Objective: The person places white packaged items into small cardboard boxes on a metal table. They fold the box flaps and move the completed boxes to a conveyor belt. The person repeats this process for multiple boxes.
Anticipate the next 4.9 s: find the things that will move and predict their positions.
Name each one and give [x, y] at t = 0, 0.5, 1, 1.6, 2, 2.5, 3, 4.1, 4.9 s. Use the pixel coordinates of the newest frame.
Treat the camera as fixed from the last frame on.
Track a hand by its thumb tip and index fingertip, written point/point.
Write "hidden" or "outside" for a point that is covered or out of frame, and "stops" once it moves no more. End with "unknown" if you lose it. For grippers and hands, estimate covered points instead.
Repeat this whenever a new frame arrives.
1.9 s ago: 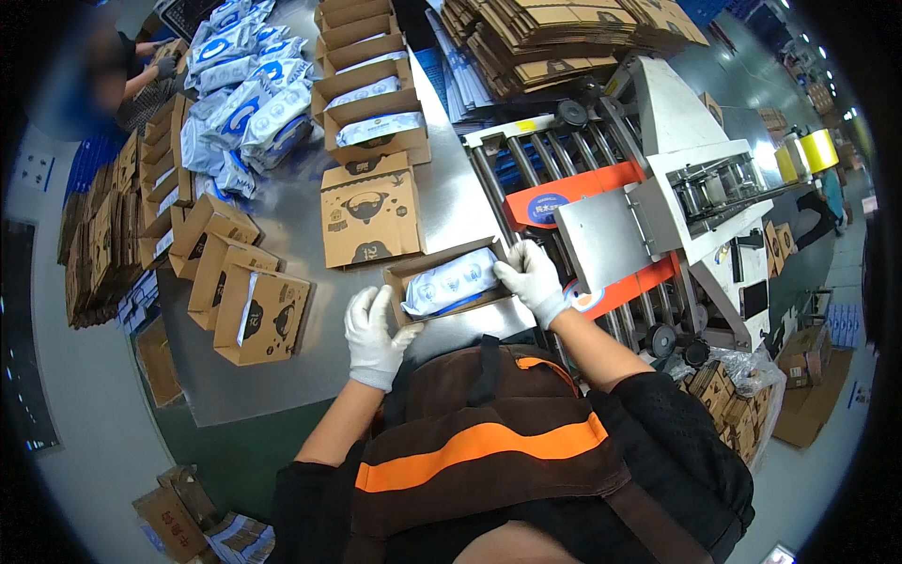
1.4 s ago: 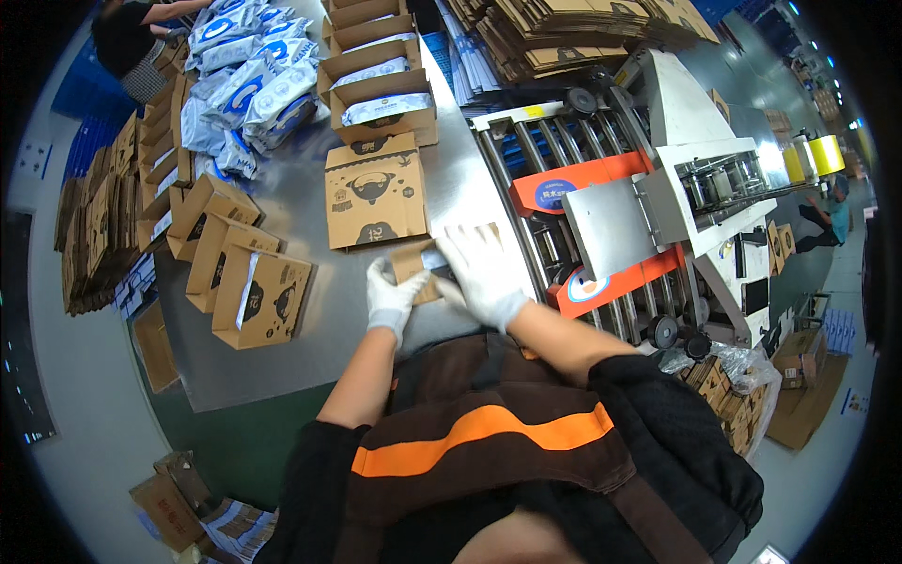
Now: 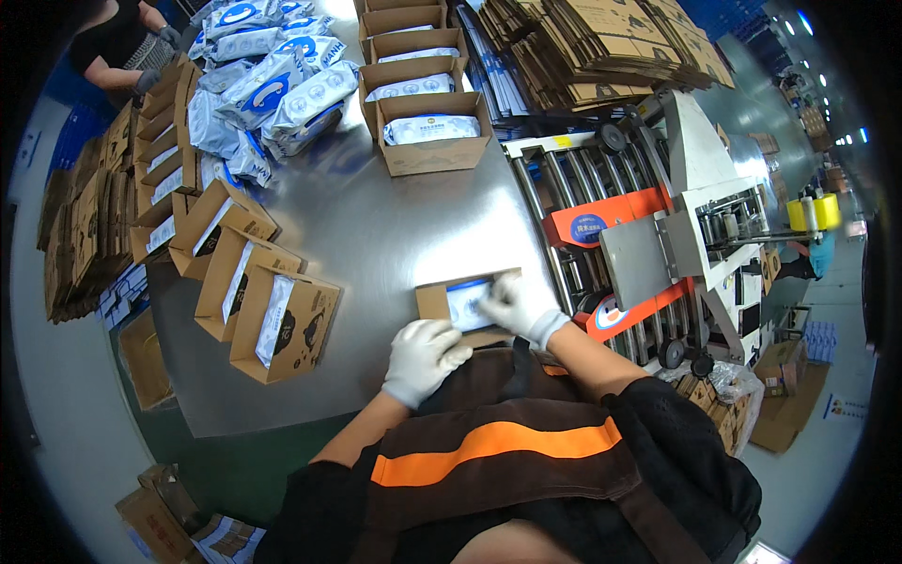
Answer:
small cardboard box with wipes pack: [469, 307] [522, 308] [588, 283] hidden hidden hidden hidden hidden hidden
small cardboard box with wipes pack: [283, 324] [283, 324] [283, 324] [325, 333] [473, 325] [458, 337] [567, 286] hidden hidden
small cardboard box with wipes pack: [240, 282] [240, 282] [240, 282] [303, 271] [471, 267] [475, 291] [475, 291] [491, 370] [557, 319]
small cardboard box with wipes pack: [217, 227] [217, 227] [217, 227] [257, 246] [455, 208] [476, 230] stops
left hand: [467, 348]/[450, 329] [485, 313]/[458, 284] [392, 275]/[378, 237] [320, 292]/[286, 256] [463, 287]/[434, 235] [430, 345]/[416, 344] [548, 315]/[529, 300] [464, 359]/[435, 338] [509, 342]/[487, 332]
right hand: [487, 296]/[505, 298] [514, 326]/[507, 292] [532, 321]/[530, 291] [366, 329]/[366, 328] [516, 338]/[520, 314] [484, 337]/[460, 304] [578, 301]/[571, 272] [509, 380]/[498, 347] [558, 337]/[542, 319]

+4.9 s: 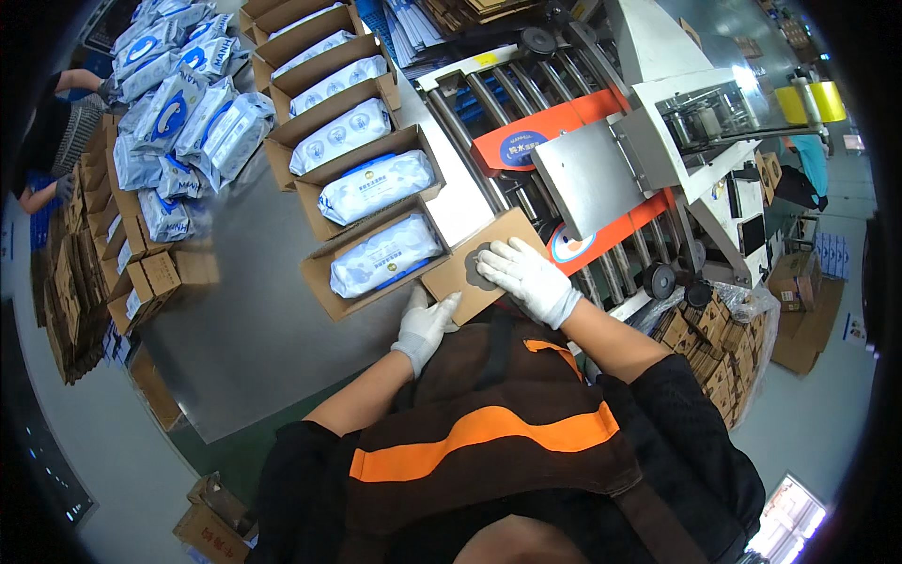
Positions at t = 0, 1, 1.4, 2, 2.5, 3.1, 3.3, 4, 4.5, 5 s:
small cardboard box with wipes pack: [381, 258] [406, 268] [439, 259] [535, 203] hidden hidden hidden hidden hidden hidden
small cardboard box with wipes pack: [375, 186] [375, 186] [375, 186] [375, 191] [412, 218] hidden hidden hidden hidden hidden
small cardboard box with wipes pack: [338, 137] [338, 137] [338, 137] [338, 137] [338, 137] [338, 137] [329, 154] [433, 228] [442, 232] [436, 243]
small cardboard box with wipes pack: [335, 85] [335, 85] [335, 85] [335, 85] [335, 85] [335, 85] [339, 90] [423, 160] stops
left hand: [456, 293]/[437, 284] [390, 301]/[373, 289] [423, 275]/[401, 276] [368, 239]/[307, 216] [383, 227]/[361, 204] [455, 210]/[441, 174] [351, 187]/[350, 174] [408, 268]/[379, 231] [403, 244]/[378, 212] [419, 249]/[385, 243]
right hand: [508, 281]/[482, 263] [422, 284]/[433, 260] [468, 291]/[450, 252] [437, 189]/[452, 187] [410, 242]/[413, 188] [360, 102]/[352, 67] [305, 132]/[334, 124] [455, 260]/[465, 250] [481, 275]/[471, 262] [455, 267]/[446, 206]

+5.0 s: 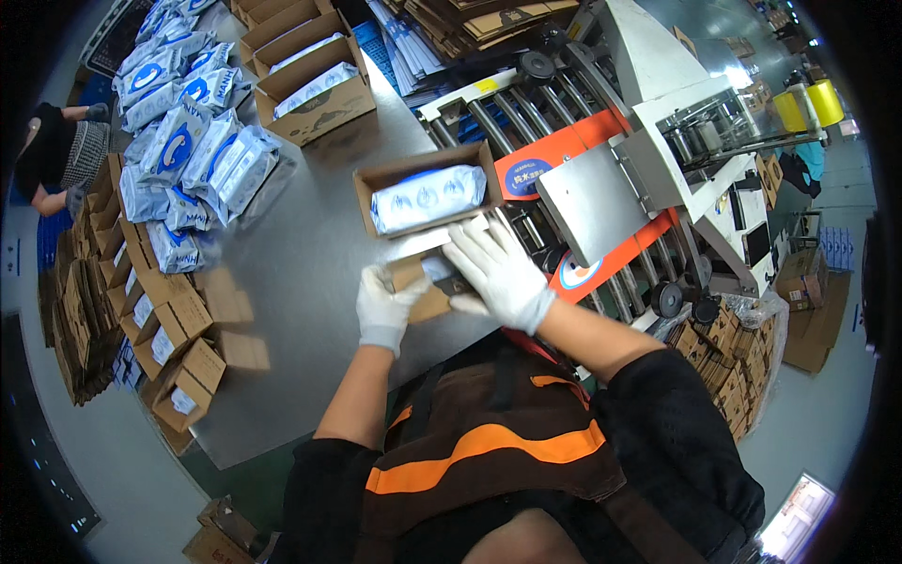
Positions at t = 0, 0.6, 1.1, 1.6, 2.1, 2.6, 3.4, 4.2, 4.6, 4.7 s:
small cardboard box with wipes pack: [427, 196] [418, 196] [414, 198] [502, 249] hidden hidden hidden hidden hidden hidden
small cardboard box with wipes pack: [317, 93] [317, 93] [317, 93] [317, 93] [372, 232] [423, 281] [439, 261] [539, 221] hidden hidden
small cardboard box with wipes pack: [303, 52] [303, 52] [303, 52] [303, 52] [360, 191] [398, 208] [398, 208] [395, 213] [405, 239] [425, 260]
small cardboard box with wipes pack: [283, 27] [283, 27] [283, 27] [283, 27] [324, 139] [363, 153] stops
left hand: [428, 283]/[394, 278] [420, 237]/[382, 208] [394, 215]/[369, 182] [496, 276]/[460, 237] [427, 295]/[420, 274] [420, 336]/[379, 290] [420, 278]/[401, 288] [398, 245]/[379, 236] [382, 251]/[358, 223] [397, 280]/[374, 245]
right hand: [463, 301]/[452, 243] [462, 211]/[480, 182] [390, 204]/[403, 159] [503, 264]/[504, 223] [298, 177]/[320, 167] [435, 200]/[437, 184] [452, 264]/[446, 218] [432, 238]/[448, 224] [429, 271]/[412, 214] [453, 291]/[434, 241]

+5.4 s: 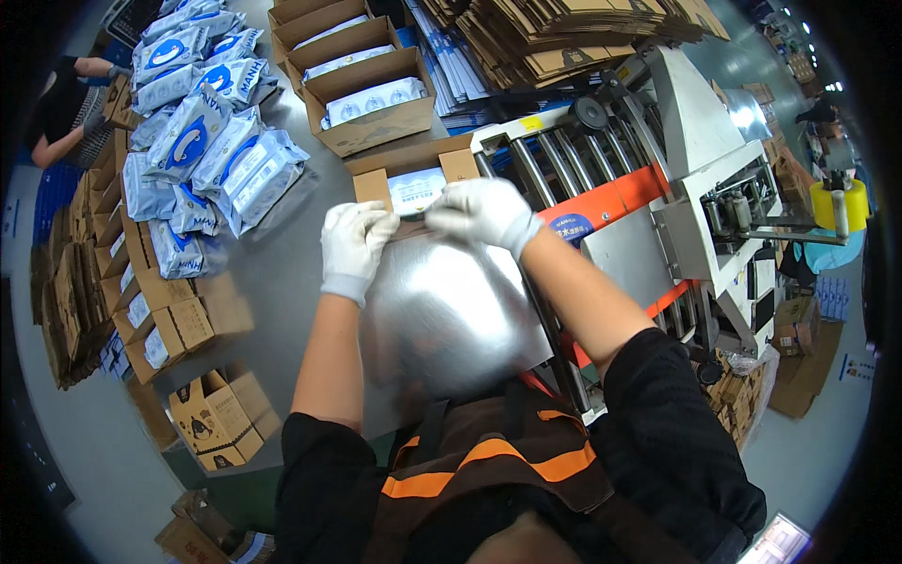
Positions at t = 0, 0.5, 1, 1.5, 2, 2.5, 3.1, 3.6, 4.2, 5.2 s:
small cardboard box with wipes pack: [416, 183] [430, 251] [543, 304] hidden hidden hidden hidden hidden hidden hidden
small cardboard box with wipes pack: [372, 104] [372, 104] [372, 104] [372, 133] [409, 236] [518, 322] [513, 358] hidden hidden hidden
small cardboard box with wipes pack: [216, 419] [216, 419] [216, 419] [216, 419] [216, 419] [216, 419] [208, 417] [257, 409] [422, 378] [525, 303]
left hand: [394, 214]/[375, 207] [400, 265]/[379, 221] [528, 323]/[507, 277] [358, 230]/[305, 205] [386, 258]/[365, 235] [485, 348]/[448, 297] [209, 427]/[191, 428] [245, 450]/[224, 434] [346, 377]/[347, 369] [517, 314]/[490, 300]
right hand: [436, 217]/[447, 205] [424, 288]/[416, 222] [544, 324]/[541, 279] [403, 175]/[409, 168] [429, 259]/[432, 238] [501, 336]/[502, 275] [323, 391]/[312, 356] [240, 379]/[259, 371] [421, 330]/[426, 331] [529, 324]/[543, 275]

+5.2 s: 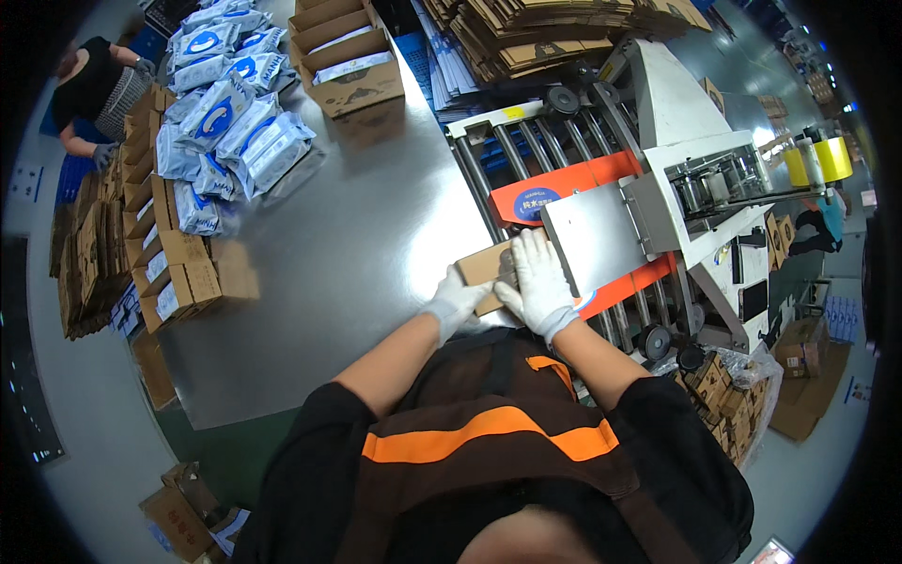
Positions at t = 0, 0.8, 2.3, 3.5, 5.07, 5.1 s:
small cardboard box with wipes pack: [355, 73] [399, 159] [450, 307] [460, 270] hidden hidden
small cardboard box with wipes pack: [176, 296] [194, 289] [328, 257] [328, 257] [503, 275] [507, 273]
small cardboard box with wipes pack: [161, 262] [167, 254] [267, 297] stops
small cardboard box with wipes pack: [152, 234] [151, 228] [226, 322] stops
left hand: [490, 282]/[468, 271] [170, 278]/[153, 233] [369, 353]/[353, 348] [445, 287]/[410, 280] [486, 293]/[455, 268] [490, 291]/[462, 265]
right hand: [496, 287]/[511, 241] [385, 148]/[375, 91] [487, 283]/[513, 249] [453, 305]/[458, 260] [504, 293]/[513, 247] [507, 289]/[516, 245]

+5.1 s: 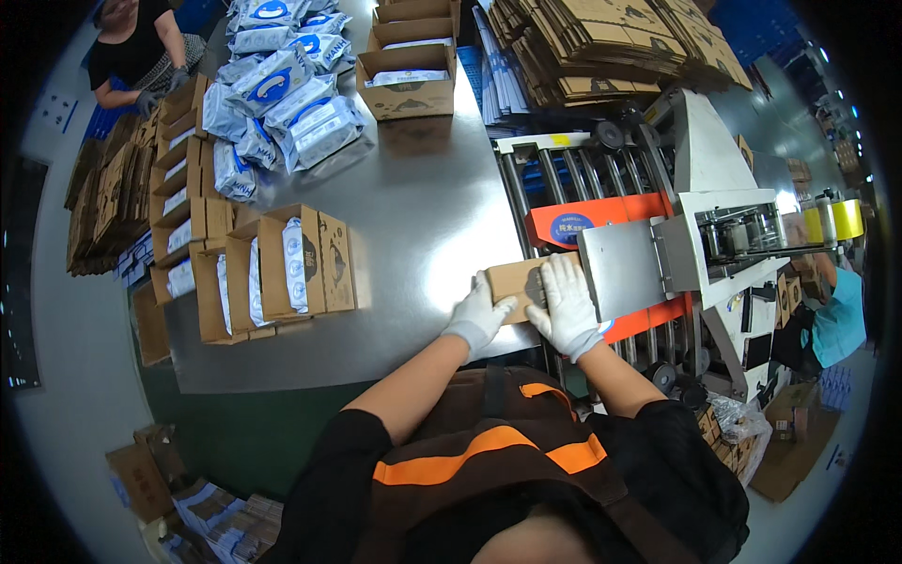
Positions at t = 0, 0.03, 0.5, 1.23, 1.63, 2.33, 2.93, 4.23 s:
small cardboard box with wipes pack: [533, 288] [538, 286] [569, 278] hidden hidden hidden hidden hidden
small cardboard box with wipes pack: [303, 264] [303, 264] [380, 261] [466, 292] [546, 281] hidden hidden hidden
small cardboard box with wipes pack: [252, 283] [252, 283] [252, 283] [252, 283] [252, 283] [300, 278] [397, 284] hidden
small cardboard box with wipes pack: [407, 82] [407, 82] [407, 82] [407, 82] [407, 82] [407, 82] [407, 82] [312, 216]
small cardboard box with wipes pack: [414, 41] [414, 41] [414, 41] [414, 41] [414, 41] [414, 41] [414, 41] [358, 190]
small cardboard box with wipes pack: [414, 14] [414, 14] [414, 14] [414, 14] [414, 14] [414, 14] hidden [406, 165]
small cardboard box with wipes pack: outside outside outside outside outside outside hidden [479, 168]
left hand: [510, 304]/[482, 277] [515, 303]/[491, 274] [393, 290]/[383, 277] [450, 300]/[425, 281] [384, 253]/[350, 222] [365, 306]/[364, 292] [411, 309]/[382, 281] [296, 209]/[309, 219]
right hand: [528, 307]/[544, 264] [532, 303]/[548, 263] [478, 293]/[497, 242] [476, 329]/[477, 279] [544, 317]/[538, 281] [403, 310]/[398, 275] [433, 335]/[428, 282] [436, 177]/[460, 178]

